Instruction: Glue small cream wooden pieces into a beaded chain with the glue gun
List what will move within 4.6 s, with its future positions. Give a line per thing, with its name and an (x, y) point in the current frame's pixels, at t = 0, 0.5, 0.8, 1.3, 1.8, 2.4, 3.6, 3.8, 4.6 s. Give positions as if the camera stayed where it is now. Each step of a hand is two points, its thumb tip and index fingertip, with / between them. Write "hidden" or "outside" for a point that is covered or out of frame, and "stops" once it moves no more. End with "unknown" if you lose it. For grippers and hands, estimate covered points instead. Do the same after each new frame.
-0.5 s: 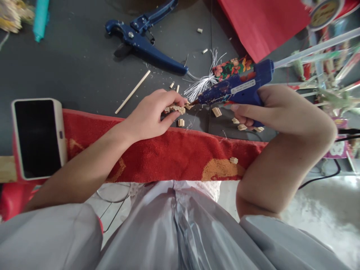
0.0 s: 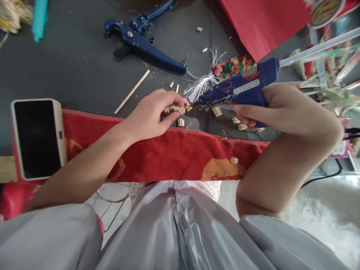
blue hot glue gun: (243, 88) (244, 87) (293, 61) (253, 89) (255, 93) stops
chain of cream wooden pieces: (175, 110) (174, 107) (170, 97) (167, 93) (167, 95) (172, 100) (177, 101) stops
small cream wooden piece: (188, 107) (188, 107) (188, 107) (188, 107) (188, 107) (191, 102) stops
left hand: (177, 114)/(183, 107) (178, 112)/(182, 105) (174, 101)/(176, 95) (173, 96)/(173, 91) (170, 98)/(174, 93) (175, 102)/(178, 98) (180, 102)/(182, 98) stops
right hand: (229, 110)/(243, 120) (231, 111)/(246, 118) (260, 89)/(260, 93) (250, 102)/(258, 81) (193, 112)/(187, 101) (195, 108)/(195, 109) (190, 104)/(195, 103) (191, 104)/(193, 91) (191, 102)/(186, 104)

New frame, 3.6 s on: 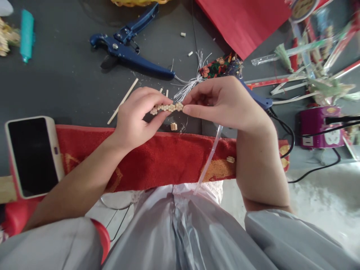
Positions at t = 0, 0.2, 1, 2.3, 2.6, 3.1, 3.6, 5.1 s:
chain of cream wooden pieces: (166, 108) (165, 106) (165, 109) (172, 115) (173, 117) (173, 114) (165, 108) (163, 114)
small cream wooden piece: (179, 106) (179, 104) (179, 107) (180, 114) (181, 116) (181, 112) (177, 104) (177, 112)
left hand: (169, 109)/(171, 105) (169, 108)/(169, 104) (168, 110)/(170, 105) (167, 122)/(170, 122) (165, 123)/(172, 127) (167, 117)/(172, 112) (175, 113)/(169, 107) (168, 118)/(170, 112)
right hand: (178, 111)/(184, 108) (179, 111)/(179, 97) (178, 109)/(175, 111) (177, 125)/(175, 112) (179, 124)/(175, 113) (177, 123)/(175, 104) (175, 109)/(174, 103) (176, 119)/(173, 111)

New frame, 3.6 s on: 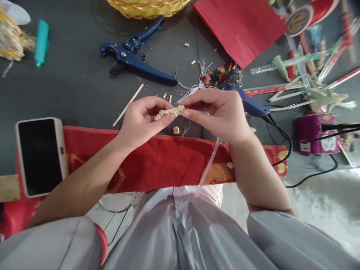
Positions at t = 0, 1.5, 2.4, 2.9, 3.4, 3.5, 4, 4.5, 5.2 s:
chain of cream wooden pieces: (169, 113) (167, 118) (167, 119) (167, 119) (167, 119) (167, 116) (173, 111) (168, 116) (169, 116)
small cream wooden piece: (181, 110) (181, 117) (181, 119) (180, 120) (180, 120) (181, 117) (179, 111) (182, 115) (183, 115)
left hand: (179, 118)/(173, 112) (172, 122)/(174, 116) (174, 123)/(174, 119) (174, 124)/(172, 119) (174, 123)/(173, 119) (175, 122)/(173, 117) (176, 108)/(167, 116) (178, 122)/(173, 117) (175, 121)/(175, 108)
right hand: (179, 114)/(178, 109) (180, 123)/(177, 116) (179, 128)/(177, 120) (180, 126)/(177, 121) (178, 132)/(176, 121) (178, 131)/(176, 119) (177, 114)/(175, 113) (178, 123)/(179, 118) (179, 123)/(178, 114)

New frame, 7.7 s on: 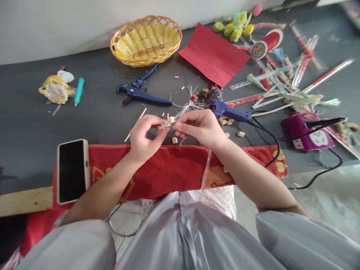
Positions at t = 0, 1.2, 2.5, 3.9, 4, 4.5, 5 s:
chain of cream wooden pieces: (166, 124) (167, 122) (161, 116) (168, 124) (168, 124) (169, 126) (166, 122)
small cream wooden piece: (172, 120) (171, 118) (163, 112) (172, 121) (173, 121) (173, 122) (169, 117)
right hand: (170, 128)/(174, 130) (171, 125)/(173, 126) (194, 102)/(200, 116) (170, 126)/(174, 127) (169, 127)/(174, 128) (173, 129)/(176, 131) (176, 128)/(178, 130)

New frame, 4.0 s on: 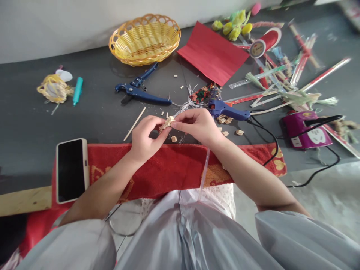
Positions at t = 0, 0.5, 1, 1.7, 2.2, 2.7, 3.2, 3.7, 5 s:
chain of cream wooden pieces: (167, 123) (168, 125) (164, 120) (163, 116) (168, 124) (166, 125) (164, 130) (164, 128) (165, 120)
small cream wooden piece: (172, 119) (172, 121) (168, 116) (165, 113) (172, 120) (172, 121) (173, 127) (173, 126) (174, 120)
left hand: (168, 128)/(167, 126) (169, 129)/(168, 127) (168, 125)/(165, 123) (169, 121)/(163, 122) (175, 129)/(169, 127) (168, 127)/(167, 126) (171, 131)/(168, 127) (171, 130)/(168, 126) (166, 125)/(164, 113)
right hand: (168, 126)/(173, 126) (171, 127)/(175, 129) (175, 126)/(177, 129) (175, 122)/(176, 126) (168, 125)/(170, 123) (172, 126)/(169, 119) (173, 131)/(169, 128) (173, 129)/(170, 126) (175, 122)/(172, 121)

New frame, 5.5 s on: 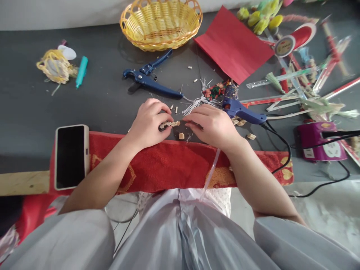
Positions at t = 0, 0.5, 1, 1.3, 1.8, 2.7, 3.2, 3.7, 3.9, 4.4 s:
right hand: (188, 121)/(182, 122) (191, 116)/(193, 122) (192, 114)/(196, 122) (190, 117)/(189, 121) (180, 124)/(177, 122) (185, 121)/(180, 122) (195, 112)/(188, 115) unknown

